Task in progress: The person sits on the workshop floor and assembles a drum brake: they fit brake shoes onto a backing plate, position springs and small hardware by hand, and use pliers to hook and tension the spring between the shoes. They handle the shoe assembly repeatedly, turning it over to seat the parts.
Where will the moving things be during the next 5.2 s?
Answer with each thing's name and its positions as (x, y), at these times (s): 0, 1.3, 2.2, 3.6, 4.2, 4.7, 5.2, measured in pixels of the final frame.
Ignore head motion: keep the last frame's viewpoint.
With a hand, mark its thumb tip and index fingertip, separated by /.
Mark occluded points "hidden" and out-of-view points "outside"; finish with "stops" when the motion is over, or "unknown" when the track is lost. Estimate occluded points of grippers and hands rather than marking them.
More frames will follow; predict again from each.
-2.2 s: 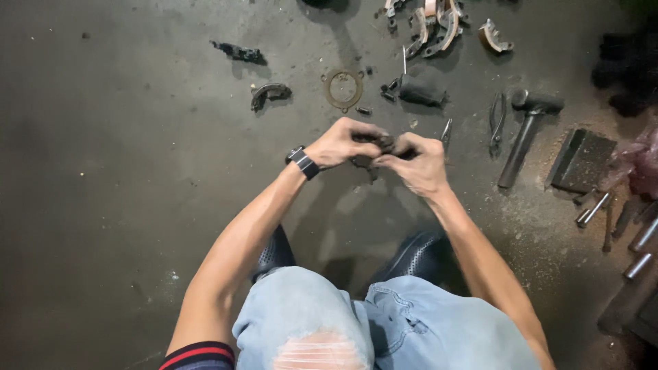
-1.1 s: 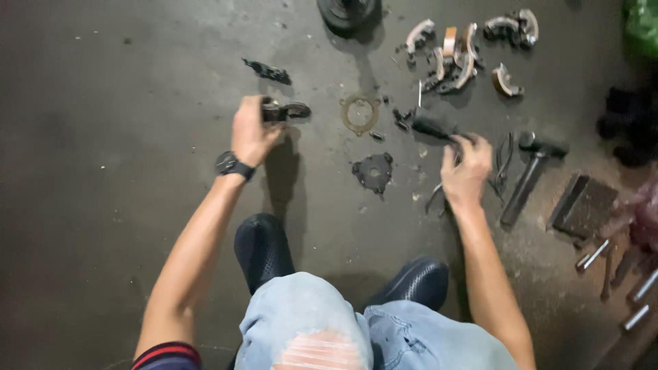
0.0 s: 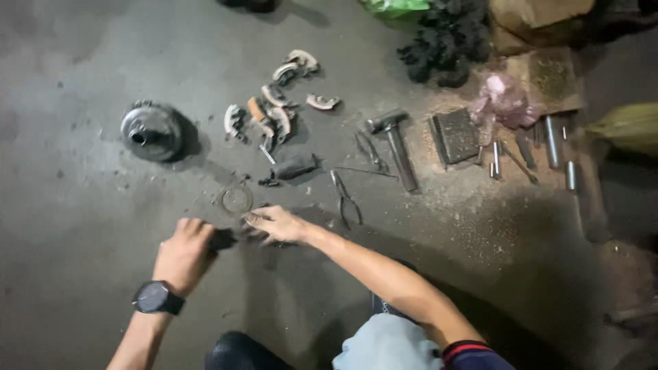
silver brake shoe with tan lining: (282, 123) (282, 123) (282, 123) (282, 123) (282, 123) (299, 113) (293, 178)
left hand: (214, 256)/(211, 233) (227, 192)/(219, 179) (246, 199)/(238, 186) (264, 221)/(260, 218) (266, 223)/(260, 219) (265, 218)/(254, 214) (277, 216)/(271, 202)
right hand: (249, 216)/(242, 220) outside (327, 160)/(323, 155) (290, 221)/(290, 215) (293, 163)/(295, 157) (301, 125)/(300, 119) (297, 187)/(298, 178)

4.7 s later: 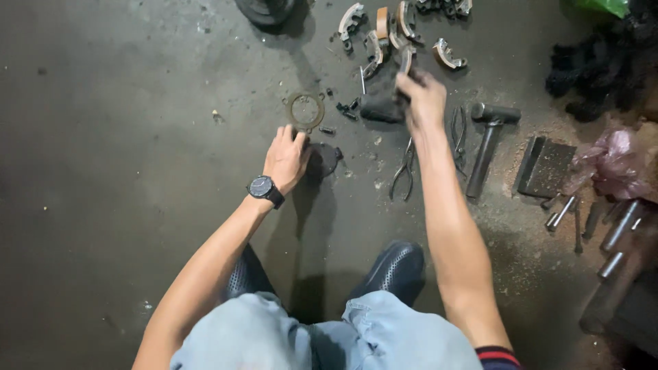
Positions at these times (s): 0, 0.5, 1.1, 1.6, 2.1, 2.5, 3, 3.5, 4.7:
silver brake shoe with tan lining: (406, 62) (365, 130) (354, 137) (320, 134) (320, 143) (332, 160) (335, 153) stops
dark cutting pliers: (459, 135) (459, 135) (459, 135) (459, 135) (459, 126) (420, 123) (347, 157) (355, 144) (449, 113)
left hand: (309, 151)/(302, 142) (328, 160)/(332, 143) (337, 155)/(334, 153) (303, 127)/(314, 126) (319, 142)/(309, 116) (328, 154)/(331, 135) (333, 158)/(334, 133) (337, 156)/(341, 134) (337, 154)/(341, 131)
right hand: (400, 76)/(402, 70) (364, 142)/(367, 133) (352, 147)/(355, 137) (345, 163)/(347, 152) (454, 149)/(466, 147) (412, 140)/(402, 142) (346, 153)/(351, 151) (368, 147)/(371, 149) (451, 124)/(450, 127)

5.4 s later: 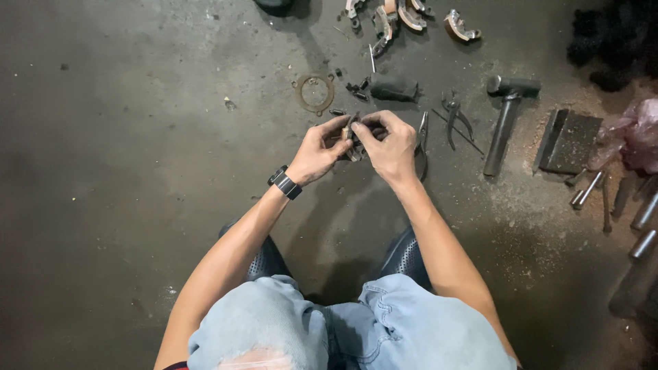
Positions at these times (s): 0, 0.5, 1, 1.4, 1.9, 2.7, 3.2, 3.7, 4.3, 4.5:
dark round backing plate: (336, 149) (336, 149) (336, 149) (336, 149) (336, 149) (329, 140) (327, 138) (327, 142) (338, 124) (335, 125)
silver brake shoe with tan lining: (352, 139) (350, 138) (352, 134) (371, 117) (363, 131) (354, 141) (351, 147) (349, 155) (348, 165) (348, 165)
left hand: (351, 143)/(351, 118) (349, 142)/(351, 117) (351, 139)/(350, 111) (327, 114)/(333, 103) (346, 122)/(346, 125) (323, 171)/(325, 163) (310, 163)/(312, 156) (306, 168)/(312, 156) (318, 116)/(318, 103) (320, 115)/(319, 104)
right hand: (358, 123)/(365, 121) (357, 125)/(362, 117) (374, 120)/(376, 119) (374, 132)/(376, 109) (360, 140)/(361, 117) (350, 142)/(353, 132) (349, 151)/(352, 140) (351, 156)/(353, 150) (398, 87)/(402, 88) (428, 11)/outside

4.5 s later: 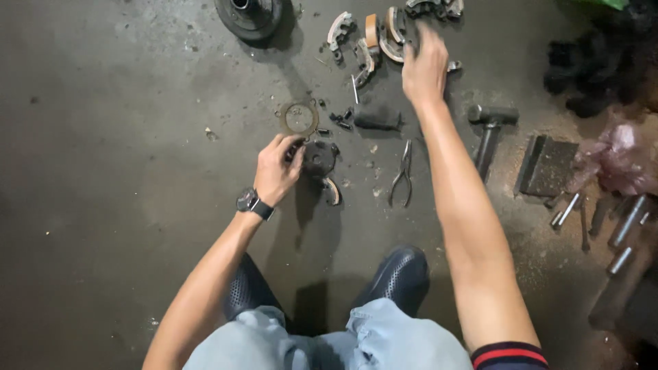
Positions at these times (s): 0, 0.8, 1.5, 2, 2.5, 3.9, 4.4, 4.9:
dark round backing plate: (318, 158) (310, 164) (310, 164) (316, 164) (312, 170) (317, 175) stops
silver brake shoe with tan lining: (331, 190) (331, 190) (330, 197) (328, 201) stops
silver brake shoe with tan lining: (395, 25) (346, 177) (345, 167) (340, 175) hidden (265, 175) stops
silver brake shoe with tan lining: (422, 6) hidden hidden hidden hidden outside (365, 100) (294, 230)
left hand: (302, 150)/(300, 139) (330, 189)/(337, 179) (322, 196)/(319, 187) (305, 204)/(308, 193) (293, 167)/(288, 153) (300, 122)/(296, 101) (312, 128)/(314, 122) (309, 216)/(312, 209)
right hand: (408, 46)/(420, 27) (353, 155)/(347, 145) (344, 162)/(349, 151) (340, 177)/(340, 166) (364, 129)/(367, 126) (407, 27)/outside (377, 111)/(391, 85) (310, 228)/(310, 211)

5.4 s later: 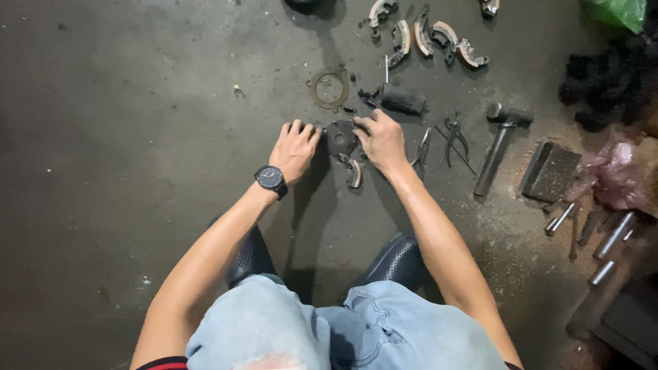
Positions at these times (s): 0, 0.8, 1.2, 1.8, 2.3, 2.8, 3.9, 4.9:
silver brake shoe with tan lining: (302, 125) (302, 125) (302, 125) (302, 125) (302, 125) (302, 125) (319, 120) (310, 117)
silver brake shoe with tan lining: (360, 129) (372, 142) stops
black bottle-shaped tool with thin metal tip: (402, 102) (424, 102) (434, 100) stops
left hand: (309, 148)/(317, 127) (305, 142)/(320, 126) (308, 139)/(326, 121) (308, 137)/(323, 121) (342, 124)/(345, 118) (348, 130)/(349, 125) (323, 115)/(304, 120) (320, 130)/(323, 115)
right hand: (355, 133)/(358, 120) (426, 114)/(432, 89) (368, 98)/(370, 88) (359, 99)/(365, 88) (368, 126)/(367, 116) (355, 133)/(357, 122) (371, 118)/(372, 108) (357, 94)/(359, 79)

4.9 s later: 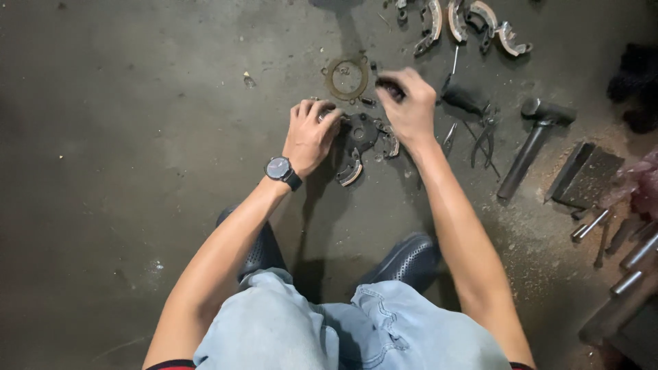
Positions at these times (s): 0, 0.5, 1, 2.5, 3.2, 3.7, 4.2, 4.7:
left hand: (336, 127)/(341, 111) (362, 120)/(366, 113) (368, 134)/(369, 128) (349, 114)/(350, 107) (365, 123)/(368, 120) (330, 108)/(330, 102) (325, 136)/(336, 123) (324, 127)/(312, 96)
right hand: (380, 91)/(384, 75) (380, 126)/(383, 116) (376, 141)/(378, 128) (389, 89)/(392, 73) (378, 132)/(377, 119) (353, 141)/(355, 130) (352, 152)/(344, 145) (351, 155)/(344, 145)

